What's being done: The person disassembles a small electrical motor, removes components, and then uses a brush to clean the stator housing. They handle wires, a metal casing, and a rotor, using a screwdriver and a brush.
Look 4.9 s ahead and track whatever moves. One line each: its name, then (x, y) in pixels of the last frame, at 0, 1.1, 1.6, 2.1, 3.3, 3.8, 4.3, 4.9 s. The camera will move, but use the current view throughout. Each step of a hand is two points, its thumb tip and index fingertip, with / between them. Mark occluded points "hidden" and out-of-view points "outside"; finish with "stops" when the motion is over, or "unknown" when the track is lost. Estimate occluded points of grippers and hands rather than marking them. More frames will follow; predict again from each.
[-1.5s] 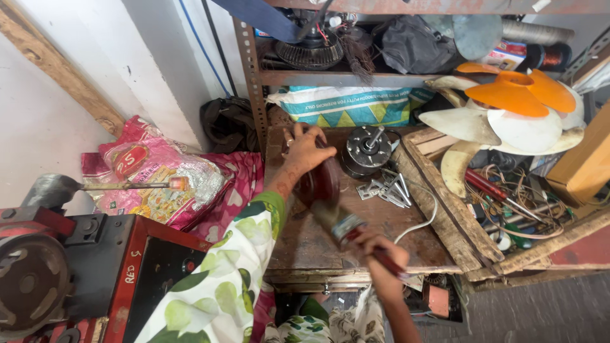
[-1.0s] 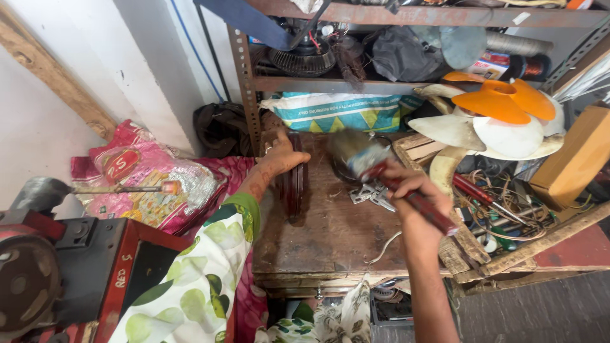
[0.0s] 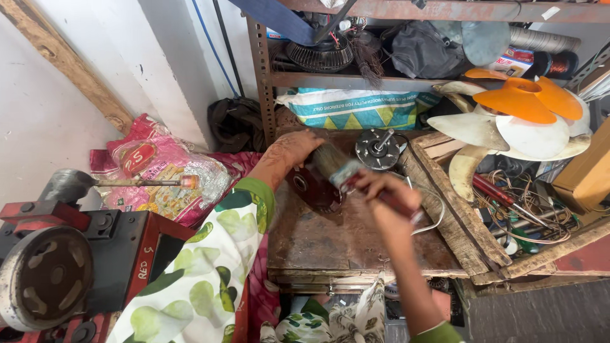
round maroon motor housing: (314, 183) (303, 174) (297, 169) (290, 167) (298, 198) (298, 199) (306, 197) (309, 195)
paintbrush with red handle: (362, 181) (342, 229) (359, 171) (349, 168) (358, 229) (329, 194) (332, 189) (339, 150)
left hand: (301, 164)/(332, 139) (310, 135)/(292, 137) (308, 143)/(295, 132) (288, 139)/(276, 127) (268, 179)/(251, 173) (284, 204)/(256, 212) (290, 232)/(286, 182) (303, 218)/(274, 173)
right hand: (370, 186)/(370, 190) (342, 242)/(345, 240) (361, 193)/(361, 191) (350, 188)/(353, 185) (365, 238)/(360, 239) (337, 201)/(331, 198) (340, 201)/(336, 197) (344, 159)/(341, 155)

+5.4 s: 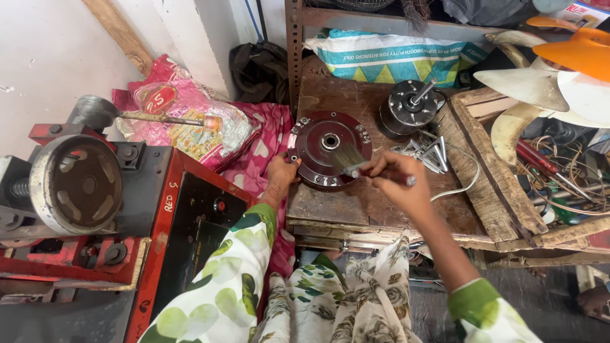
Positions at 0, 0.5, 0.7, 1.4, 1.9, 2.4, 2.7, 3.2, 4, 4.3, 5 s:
paintbrush with red handle: (372, 170) (346, 141) (353, 168) (341, 157) (376, 126) (370, 170) (396, 144) (353, 173) (358, 154) (358, 176) (357, 176)
left hand: (304, 156)/(293, 148) (324, 181)/(314, 180) (308, 165)/(297, 163) (311, 176)/(303, 178) (315, 174)/(298, 174) (298, 159)/(293, 157) (302, 164)/(302, 163) (319, 184)/(306, 179) (320, 182)/(303, 175) (320, 183)/(304, 176) (322, 188)/(303, 175)
right hand: (372, 177)/(373, 176) (344, 138)/(350, 142) (355, 168)/(357, 174) (345, 149)/(348, 162) (372, 120)/(370, 118) (370, 176)/(370, 180) (409, 126)/(405, 144) (368, 162)/(362, 179) (348, 152)/(347, 155) (353, 161)/(346, 173) (372, 152)/(365, 169)

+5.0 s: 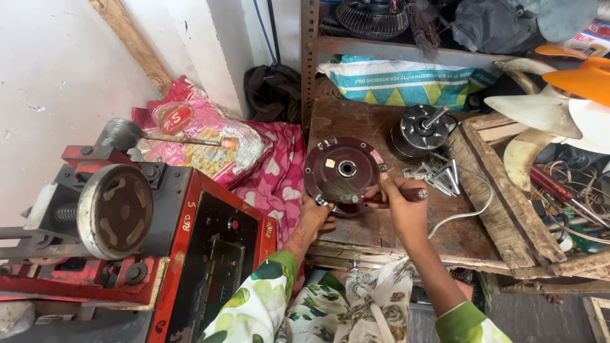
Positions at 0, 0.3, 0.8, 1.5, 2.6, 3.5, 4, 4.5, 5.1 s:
round maroon motor housing: (345, 175) (346, 176) (348, 178) (359, 183) (360, 178) (366, 182) (368, 182) stops
paintbrush with red handle: (370, 197) (428, 156) (382, 146) (375, 151) (399, 181) (401, 196) (402, 168) (438, 198) (425, 186)
left hand: (332, 207)/(313, 193) (334, 204)/(316, 196) (329, 201)/(306, 191) (344, 207)/(331, 207) (331, 189)/(321, 194) (335, 185)/(326, 195) (347, 199)/(334, 208) (342, 184)/(321, 185) (353, 217)/(357, 180)
right hand: (384, 174)/(377, 190) (415, 134)/(412, 151) (401, 112)/(398, 127) (392, 122)/(389, 145) (417, 163)/(412, 182) (424, 179)/(411, 198) (409, 153)/(397, 171) (459, 183)/(452, 206) (448, 163)/(442, 188)

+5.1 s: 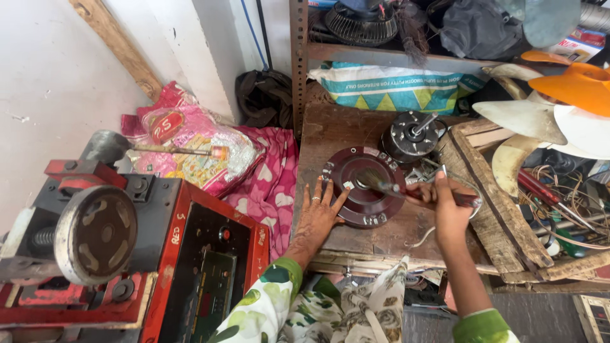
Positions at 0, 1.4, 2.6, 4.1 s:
round maroon motor housing: (363, 187) (362, 191) (362, 202) (351, 199)
paintbrush with red handle: (416, 192) (396, 247) (442, 190) (425, 218)
left hand: (346, 222)/(349, 186) (331, 194)/(321, 184) (329, 177)/(325, 183) (336, 249)/(354, 189)
right hand: (437, 170)/(431, 194) (397, 229)/(393, 248) (430, 159)/(434, 183) (434, 193)/(428, 209)

